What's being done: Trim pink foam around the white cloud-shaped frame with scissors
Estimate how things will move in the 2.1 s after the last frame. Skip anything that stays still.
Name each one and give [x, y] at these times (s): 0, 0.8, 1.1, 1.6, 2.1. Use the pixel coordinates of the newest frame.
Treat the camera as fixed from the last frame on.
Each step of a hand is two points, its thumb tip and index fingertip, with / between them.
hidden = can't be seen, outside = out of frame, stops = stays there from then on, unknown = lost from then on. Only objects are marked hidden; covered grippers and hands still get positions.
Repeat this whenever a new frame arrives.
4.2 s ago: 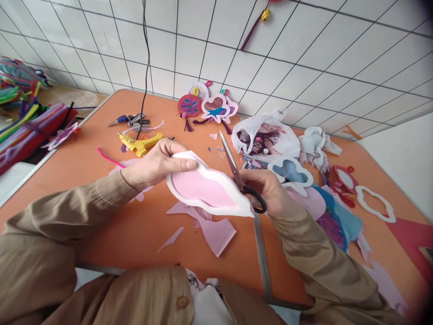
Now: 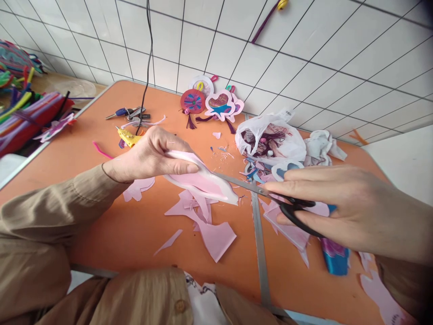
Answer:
black-handled scissors: hidden [270, 190] [278, 189] [270, 149] [223, 152]

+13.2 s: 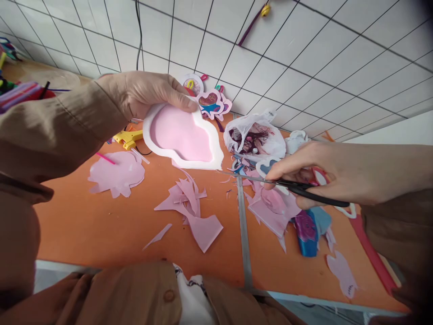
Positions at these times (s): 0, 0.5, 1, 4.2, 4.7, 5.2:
pink foam cloud with white frame: [183, 135] [184, 136] [181, 139] [177, 152] stops
black-handled scissors: [279, 182] [276, 183] hidden hidden hidden [257, 189]
left hand: [205, 114]/[197, 117] [207, 113]/[198, 116] [201, 117]/[192, 118] [193, 133]/[187, 138] [193, 133]/[184, 139] [193, 133]/[187, 136]
right hand: [278, 171]/[279, 169] [271, 164]/[278, 152] unknown

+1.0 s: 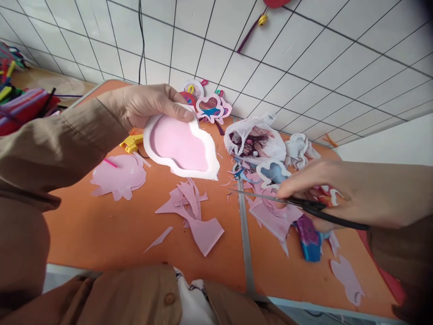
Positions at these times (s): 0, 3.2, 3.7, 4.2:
pink foam cloud with white frame: [181, 144] [177, 157] stops
left hand: [200, 124]/[192, 124] [193, 138]/[187, 142] [192, 138]/[184, 144] [193, 139]/[187, 140]

